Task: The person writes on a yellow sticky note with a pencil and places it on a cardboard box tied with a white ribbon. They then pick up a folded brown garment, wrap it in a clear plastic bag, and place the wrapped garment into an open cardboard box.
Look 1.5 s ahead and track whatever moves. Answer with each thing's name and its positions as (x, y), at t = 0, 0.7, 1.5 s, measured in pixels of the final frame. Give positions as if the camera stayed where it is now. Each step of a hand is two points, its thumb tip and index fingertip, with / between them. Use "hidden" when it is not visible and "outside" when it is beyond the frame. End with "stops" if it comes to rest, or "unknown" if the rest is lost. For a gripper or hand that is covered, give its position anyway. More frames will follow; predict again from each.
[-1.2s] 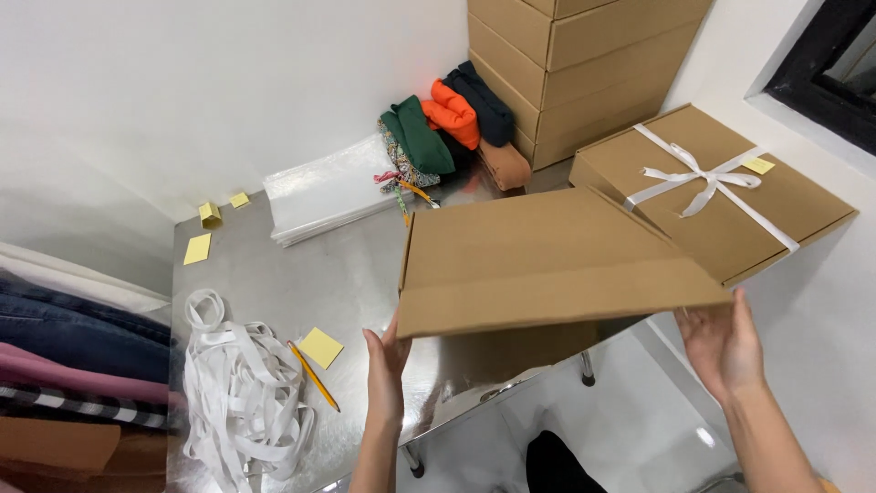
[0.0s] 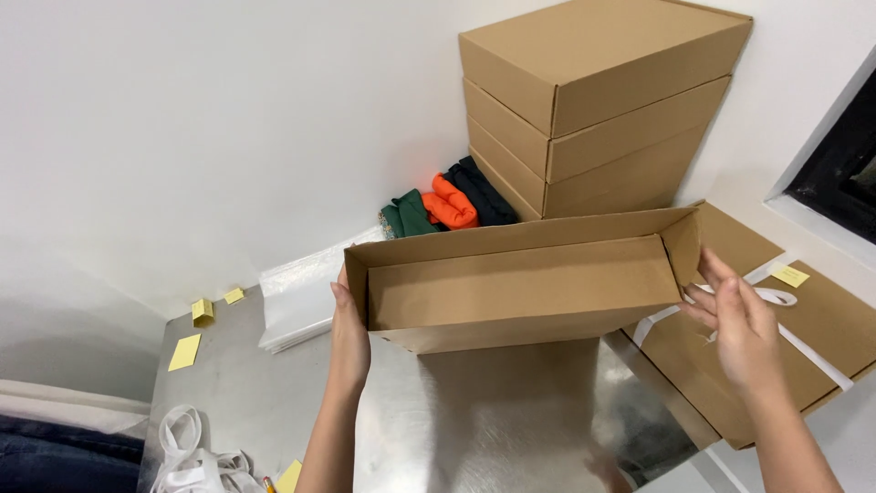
plain brown cardboard box: (520, 281) (521, 279) (539, 386)
left hand: (334, 283)/(362, 247) (350, 287)/(369, 261) (337, 385)/(373, 353)
right hand: (729, 280)/(707, 258) (689, 245)/(663, 242) (757, 351)/(699, 339)

